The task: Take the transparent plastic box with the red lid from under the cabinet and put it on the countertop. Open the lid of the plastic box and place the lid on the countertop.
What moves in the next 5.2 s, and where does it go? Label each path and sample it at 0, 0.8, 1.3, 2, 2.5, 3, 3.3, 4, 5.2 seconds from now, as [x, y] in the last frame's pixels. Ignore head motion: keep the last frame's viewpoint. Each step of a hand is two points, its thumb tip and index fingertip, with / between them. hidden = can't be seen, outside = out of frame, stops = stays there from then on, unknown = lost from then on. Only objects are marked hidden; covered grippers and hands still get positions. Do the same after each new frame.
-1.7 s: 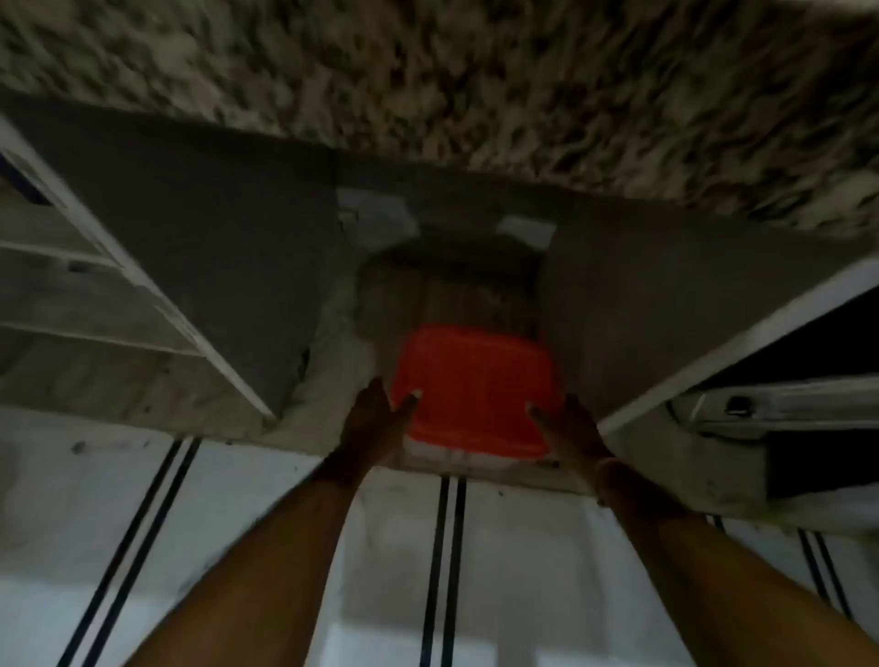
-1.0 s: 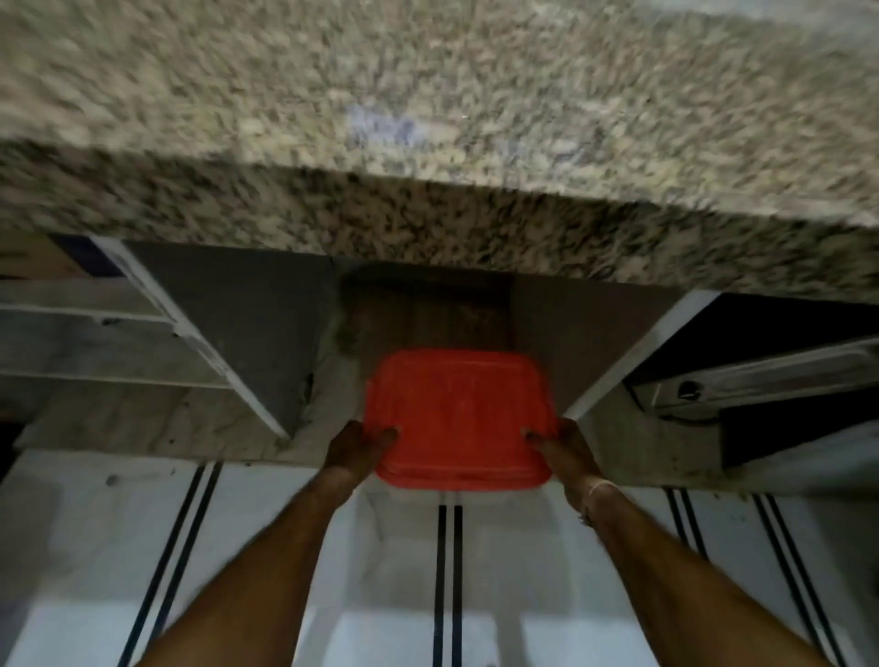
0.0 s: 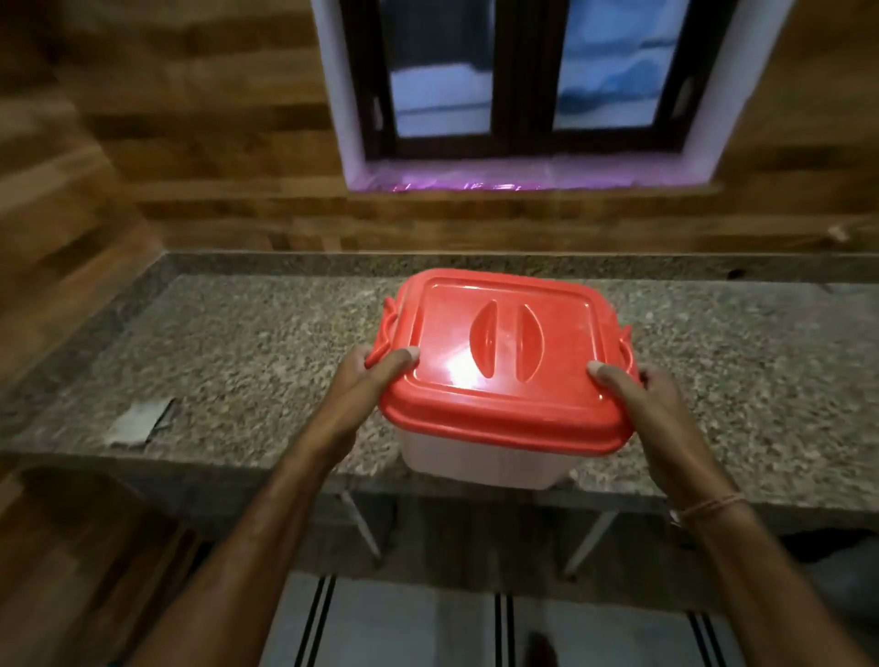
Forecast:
transparent plastic box: [492, 447] [533, 336] [519, 333] [501, 339] [488, 299] stops
red plastic lid: [505, 355] [505, 325] [499, 327] [497, 332] [493, 329] [545, 291] [648, 308] [596, 399] [632, 362]
left hand: [413, 351]/[412, 362] [457, 247]/[464, 290] [437, 241]/[455, 268] [450, 255]/[432, 257] [437, 256]/[417, 251] [494, 214]/[460, 206] [597, 234]/[567, 235] [600, 281]/[571, 248] [358, 266]/[322, 250]
right hand: [595, 364]/[604, 364] [586, 259]/[597, 261] [579, 249]/[580, 264] [601, 259]/[599, 264] [564, 251]/[568, 254] [608, 232]/[614, 229] [729, 270]/[730, 263] [686, 351]/[704, 348] [413, 231]/[412, 229]

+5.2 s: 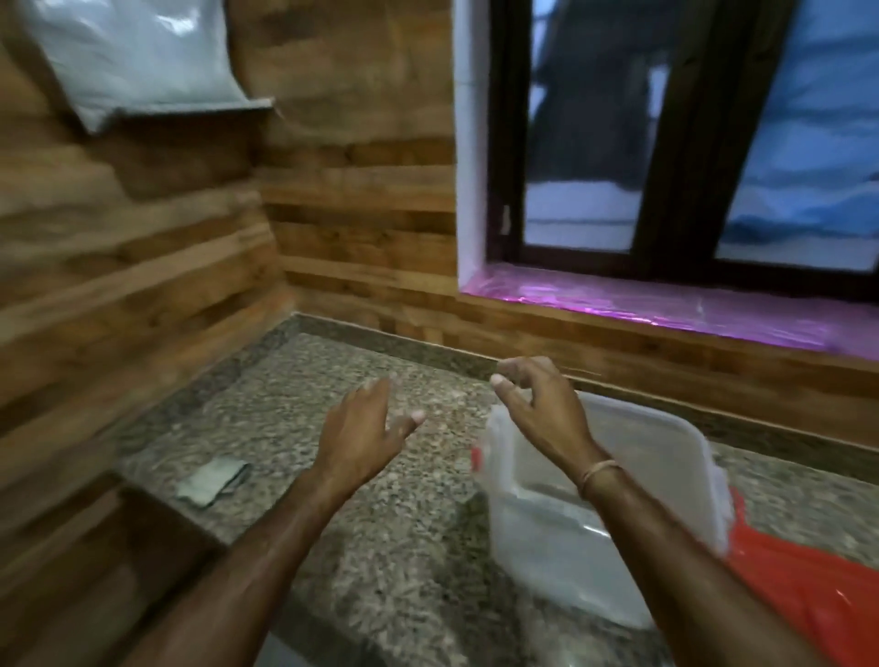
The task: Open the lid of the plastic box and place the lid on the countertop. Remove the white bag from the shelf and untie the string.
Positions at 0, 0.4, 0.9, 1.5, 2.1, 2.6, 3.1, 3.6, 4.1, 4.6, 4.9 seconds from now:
white bag: [144, 52] [144, 52] [144, 52] [137, 57] [156, 53] [272, 100] [383, 332] [363, 463] [352, 470] [364, 453] [373, 449]
left hand: [421, 411]/[392, 377] [276, 319]/[251, 287] [132, 141]/[97, 104] outside outside outside [316, 262]/[305, 270] [299, 417]/[281, 427] [264, 430]/[247, 440] [262, 387]/[270, 390] [259, 444]/[257, 437]
right hand: [495, 381]/[497, 374] [339, 296]/[349, 288] [213, 124]/[225, 113] outside outside [279, 5]/outside [429, 267]/[428, 267] [399, 397]/[410, 391] [308, 440]/[316, 417] [251, 444]/[259, 448] [267, 434]/[259, 443]

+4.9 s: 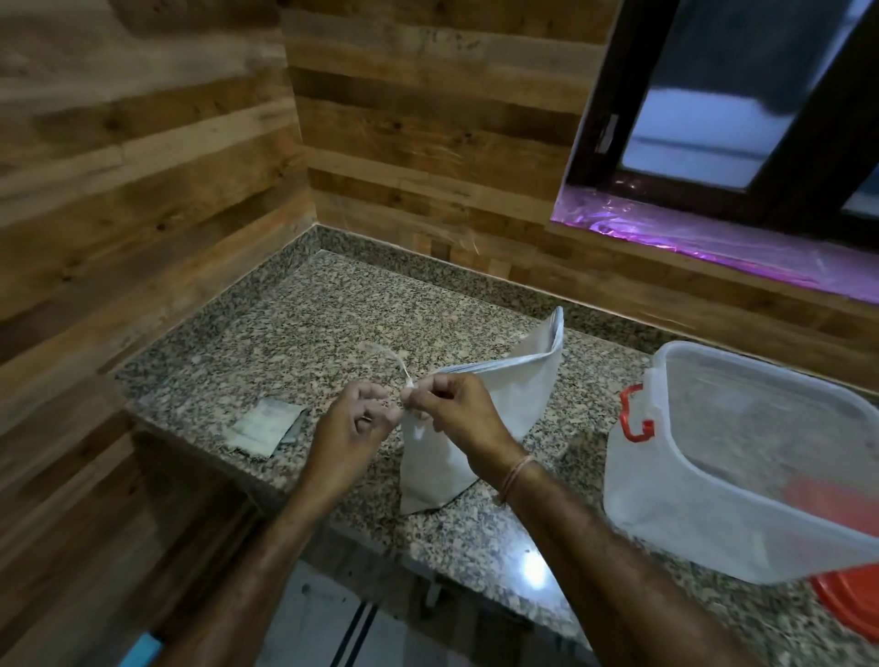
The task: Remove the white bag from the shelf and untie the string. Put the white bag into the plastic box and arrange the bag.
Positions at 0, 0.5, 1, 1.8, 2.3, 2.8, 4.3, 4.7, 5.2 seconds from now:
white bag: [492, 406] [468, 429] [488, 424] [489, 419] [466, 417] [443, 418] [436, 445] stops
left hand: [400, 408]/[389, 397] [412, 429]/[392, 443] [484, 387]/[457, 382] [485, 374]/[466, 378] [402, 434]/[390, 439] [351, 430]/[341, 416] [343, 448]/[348, 432] [361, 453]/[359, 424] [340, 459]/[343, 440]
right hand: [407, 395]/[407, 409] [447, 375]/[453, 391] [486, 350]/[494, 370] [557, 305]/[567, 313] [536, 325]/[538, 331] [545, 341]/[543, 343] [541, 392]/[530, 385] [527, 391]/[518, 388] [534, 387]/[520, 383]

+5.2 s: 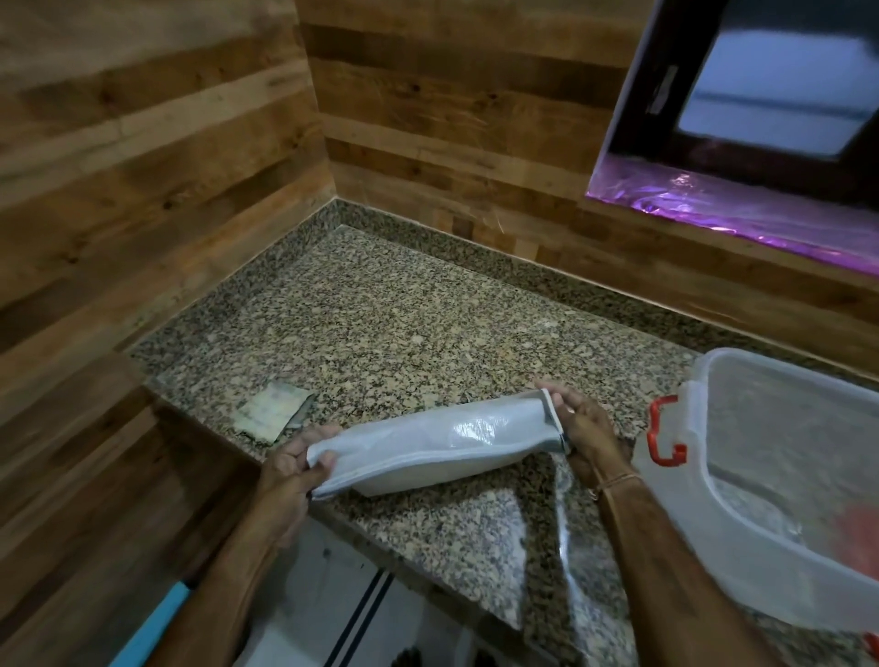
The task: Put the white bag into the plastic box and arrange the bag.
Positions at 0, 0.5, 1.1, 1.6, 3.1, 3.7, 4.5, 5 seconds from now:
white bag: [439, 444] [437, 442] [442, 446] [442, 451] [844, 347] [851, 403] [857, 430] [838, 433]
left hand: [334, 457]/[338, 437] [341, 447]/[332, 412] [322, 418]/[355, 447] [364, 429]/[381, 445] [730, 277]/[748, 282] [842, 399]/[748, 358] [779, 361]/[688, 319] [727, 352]/[694, 340]
right hand: [548, 391]/[533, 385] [540, 398]/[532, 376] [524, 376]/[521, 404] [498, 389]/[500, 424] outside outside outside outside

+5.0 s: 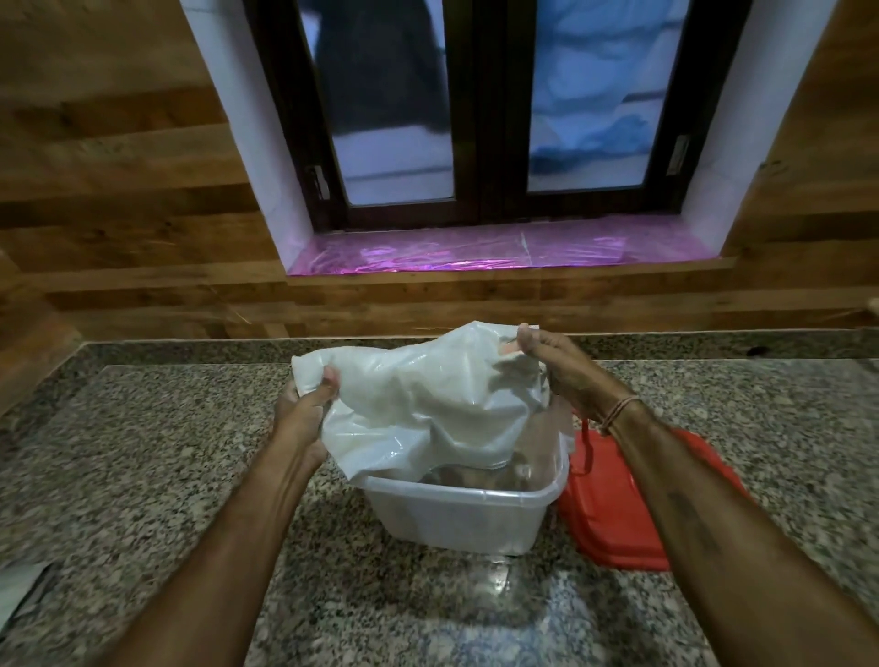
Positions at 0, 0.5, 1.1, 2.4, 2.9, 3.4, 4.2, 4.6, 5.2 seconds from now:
white bag: [429, 399] [425, 393] [451, 393] [451, 394] [464, 403] [472, 395] [462, 384] [470, 383] [463, 377]
left hand: [341, 370]/[334, 368] [354, 375]/[346, 367] [376, 402]/[365, 386] [343, 383]/[334, 378] [364, 361]/[364, 360] [451, 337]/[441, 351] [439, 293]/[440, 299] [524, 255]/[507, 266] [465, 249]/[454, 266]
right hand: [513, 333]/[498, 358] [509, 366]/[532, 306] [513, 374]/[518, 310] [545, 311]/[550, 306] [542, 301]/[547, 301] [547, 283]/[546, 277] [542, 332]/[537, 331] [541, 336]/[536, 336] [550, 326]/[555, 334]

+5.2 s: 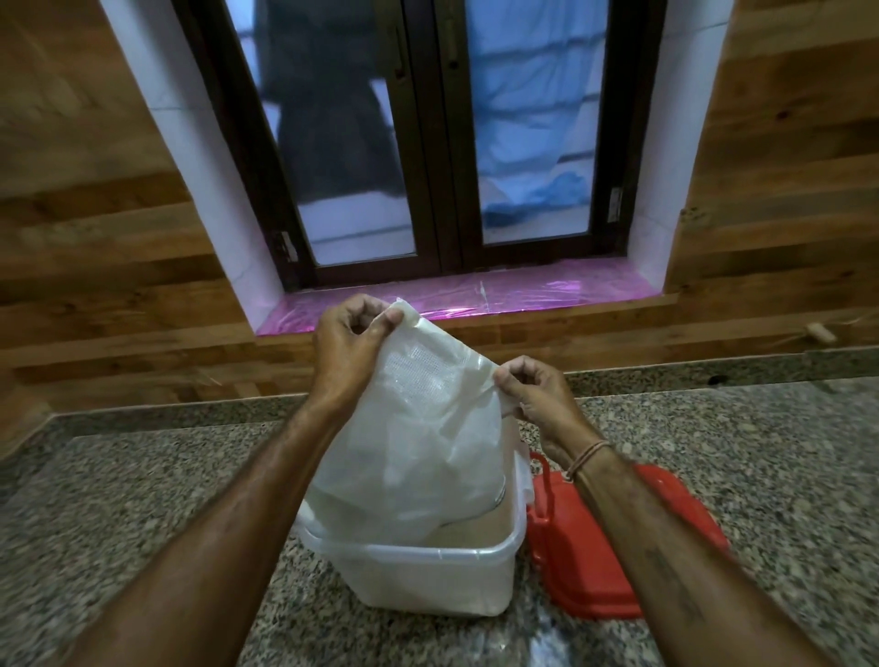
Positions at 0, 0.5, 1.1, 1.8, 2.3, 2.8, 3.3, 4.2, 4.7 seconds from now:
white bag: [409, 429] [403, 427] [394, 440] [403, 429] [407, 430] [412, 424] [395, 426] [412, 446] [396, 435]
left hand: [400, 308]/[392, 324] [373, 346]/[367, 367] [368, 353]/[361, 373] [357, 341]/[353, 359] [382, 336]/[372, 356] [375, 370]/[367, 378] [368, 357]/[360, 366] [362, 409]/[351, 402] [334, 376]/[325, 367]
right hand: [494, 373]/[498, 381] [468, 321]/[470, 295] [414, 346]/[398, 337] [482, 392]/[475, 365] [483, 389]/[478, 365] [485, 378]/[483, 376] [467, 399]/[463, 379] [435, 347]/[440, 306] [395, 355]/[409, 349]

